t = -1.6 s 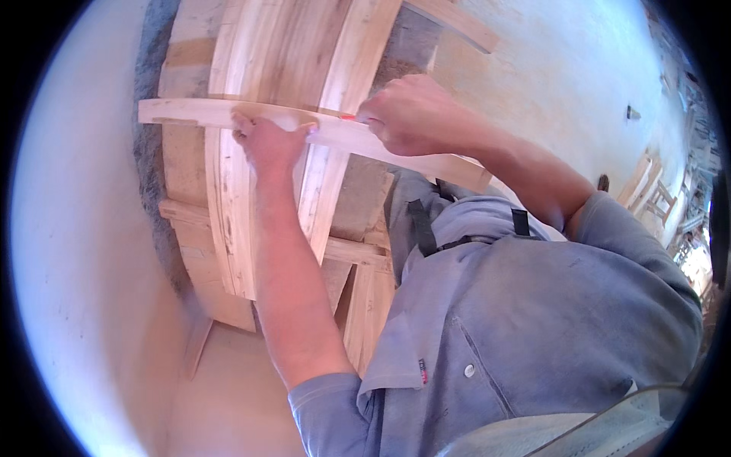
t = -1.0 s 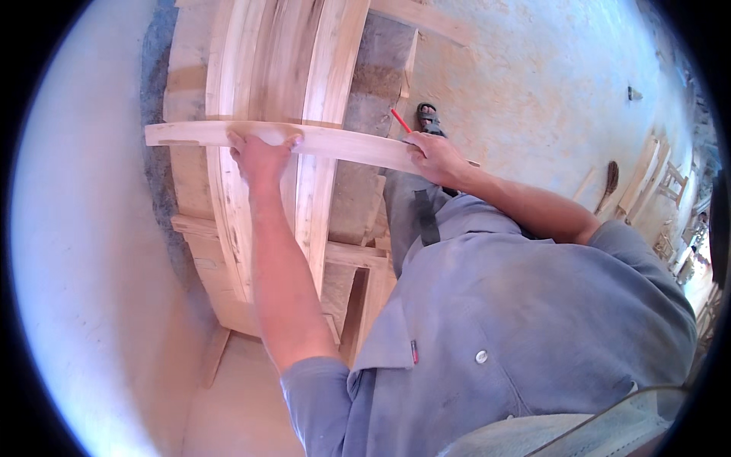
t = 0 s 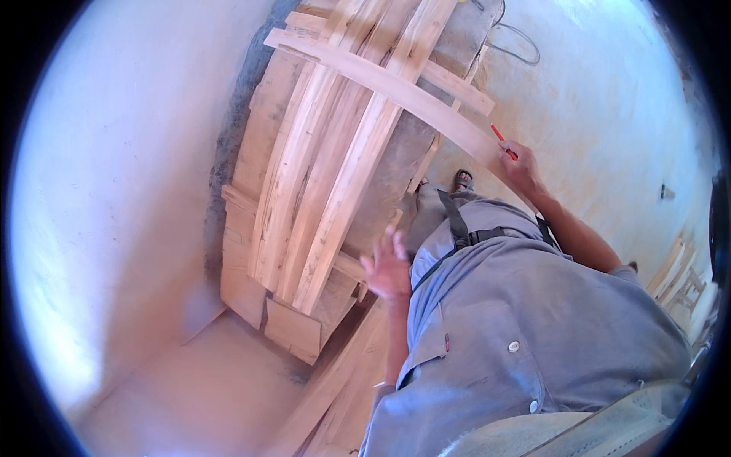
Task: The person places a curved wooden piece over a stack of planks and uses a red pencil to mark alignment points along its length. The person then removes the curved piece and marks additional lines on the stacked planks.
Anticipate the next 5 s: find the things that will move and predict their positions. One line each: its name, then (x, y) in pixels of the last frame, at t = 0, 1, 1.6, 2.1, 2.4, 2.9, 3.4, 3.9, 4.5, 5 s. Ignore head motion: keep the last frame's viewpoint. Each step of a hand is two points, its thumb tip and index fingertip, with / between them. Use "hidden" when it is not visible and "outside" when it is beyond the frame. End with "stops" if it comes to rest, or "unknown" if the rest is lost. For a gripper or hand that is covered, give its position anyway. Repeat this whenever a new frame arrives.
long thin wooden slat: (402, 94) (370, 103) (368, 108) (368, 108) (367, 107) (368, 107) (368, 111) (374, 115) stops
red pencil: (504, 142) (471, 123) (466, 124) stops
left hand: (364, 257)/(383, 238) (300, 96)/(275, 99) (295, 88)/(281, 94) (296, 88)/(281, 94) (295, 88)/(283, 92) (296, 88)/(287, 88) (294, 90)/(287, 92) stops
right hand: (500, 152)/(498, 147) (471, 137)/(468, 133) (464, 137)/(462, 133) stops

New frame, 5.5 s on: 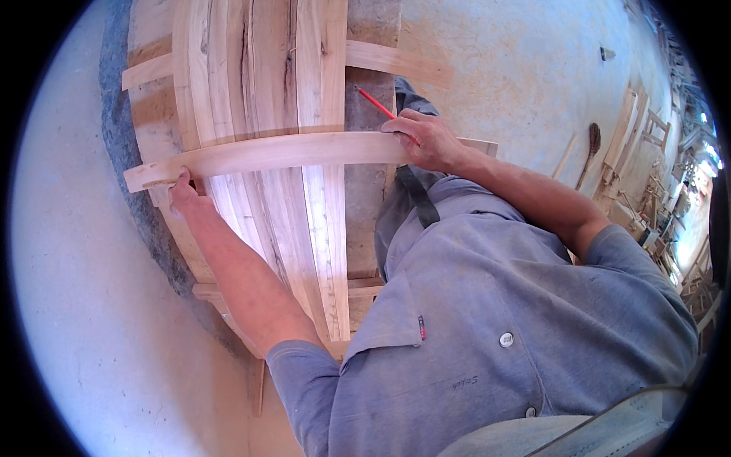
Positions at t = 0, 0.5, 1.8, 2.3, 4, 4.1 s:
left hand: (186, 167)/(181, 171) (185, 168)/(181, 170) (192, 164)/(174, 177) (192, 164)/(174, 178) (309, 155)/(247, 158) (310, 155)/(246, 158)

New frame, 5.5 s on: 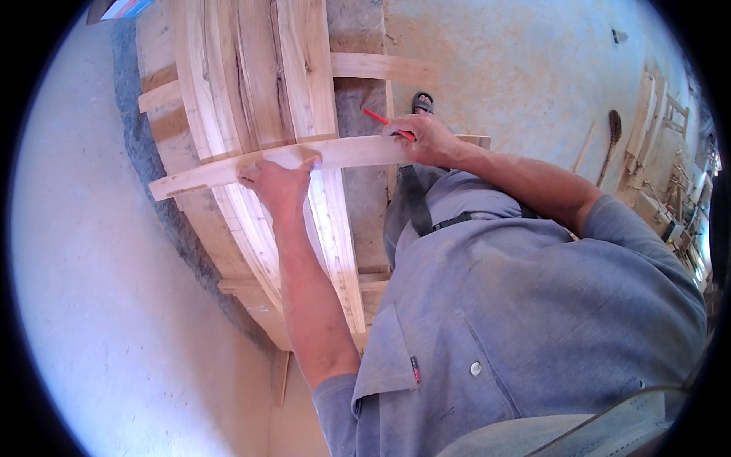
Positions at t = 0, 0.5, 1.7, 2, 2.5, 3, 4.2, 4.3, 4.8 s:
red pencil: (389, 125) (391, 123) (412, 115) (396, 126) (347, 129) (307, 124) (384, 127) (401, 121) (377, 105)
right hand: (400, 139)/(387, 135) (403, 139)/(390, 134) (419, 133)/(412, 127) (401, 136)/(397, 130) (356, 136)/(351, 129) (319, 134)/(313, 130) (400, 129)/(395, 129) (414, 130)/(405, 127) (376, 112)/(370, 112)

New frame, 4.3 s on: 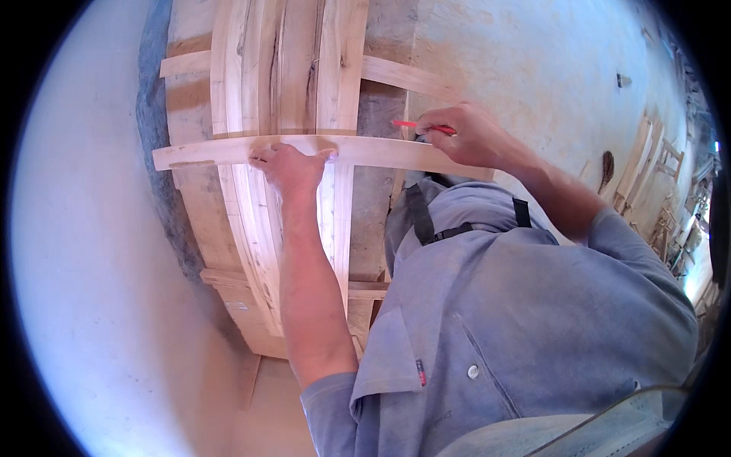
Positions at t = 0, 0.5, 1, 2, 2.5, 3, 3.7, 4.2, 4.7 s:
long thin wooden slat: (324, 149) (325, 149) (324, 147) (312, 133) (310, 134) (312, 134) (323, 137) stops
red pencil: (423, 127) (398, 112) (402, 126) (395, 114) stops
left hand: (331, 155)/(273, 151) (321, 154)/(273, 156) (312, 145)/(262, 147) (209, 139)/(206, 143) stops
right hand: (434, 136)/(425, 133) (396, 118)/(390, 117) (400, 139)/(400, 134) (394, 128)/(395, 123) stops

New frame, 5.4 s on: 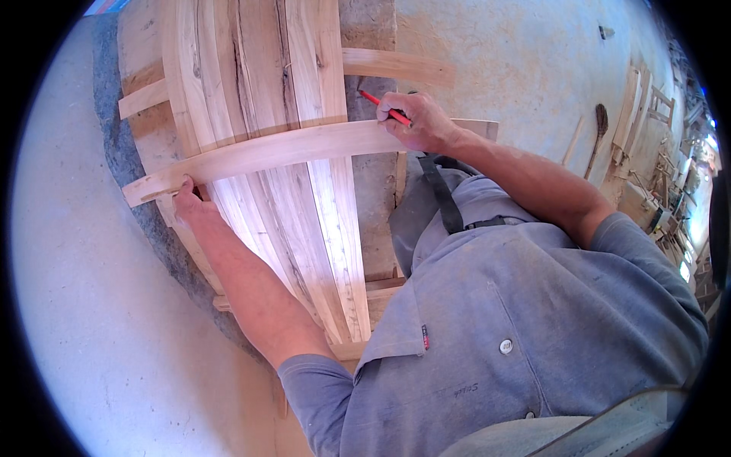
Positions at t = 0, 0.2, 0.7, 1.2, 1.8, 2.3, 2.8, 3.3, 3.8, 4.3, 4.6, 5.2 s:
long thin wooden slat: (313, 143) (314, 142) (313, 141) (313, 141) (295, 142) (298, 140) (309, 141) (302, 140) (298, 141) (296, 144) (308, 142) (328, 129)
red pencil: (385, 107) (385, 107) (386, 106) (386, 104) (389, 104) (392, 102) (384, 104) (374, 116) (218, 139) (281, 125) (402, 108) (421, 90)
left hand: (188, 176)/(184, 178) (187, 176)/(184, 177) (187, 175)/(183, 177) (187, 174)/(183, 175) (193, 172)/(182, 177) (212, 165)/(176, 179) unknown
right hand: (385, 122)/(386, 116) (387, 122)/(386, 116) (387, 120)/(385, 116) (386, 119)/(385, 115) (391, 119)/(390, 114) (390, 118)/(389, 113) (384, 119)/(383, 113) (377, 134)/(373, 127) (218, 146)/(219, 141) (285, 127)/(285, 126) (410, 116)/(419, 116) (428, 106)/(423, 104)

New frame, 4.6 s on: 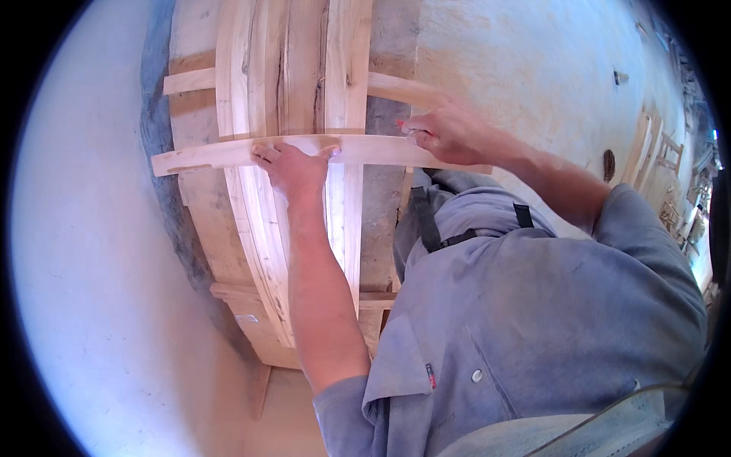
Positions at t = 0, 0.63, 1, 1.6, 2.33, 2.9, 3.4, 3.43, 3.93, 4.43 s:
long thin wooden slat: (329, 149) (348, 138) (349, 99) (324, 93) (318, 88) (327, 88) stops
red pencil: (412, 128) (431, 116) (456, 92) (435, 72) (430, 71) (426, 68) (426, 64) (426, 64) (409, 62) (408, 63)
left hand: (334, 152)/(273, 147) (344, 141)/(282, 145) (324, 108)/(263, 117) (216, 112)/(194, 132) (215, 105)/(196, 125) (211, 106)/(205, 111) (209, 109)/(203, 112) (209, 109)/(203, 112) (209, 111)/(200, 117) (209, 112)/(198, 120)
right hand: (418, 135)/(425, 137) (435, 130)/(431, 128) (458, 105)/(454, 100) (441, 83)/(436, 80) (436, 80)/(431, 76) (432, 81)/(426, 75) (429, 77)/(425, 72) (428, 77)/(424, 71) (412, 75)/(408, 69) (412, 76)/(408, 70)

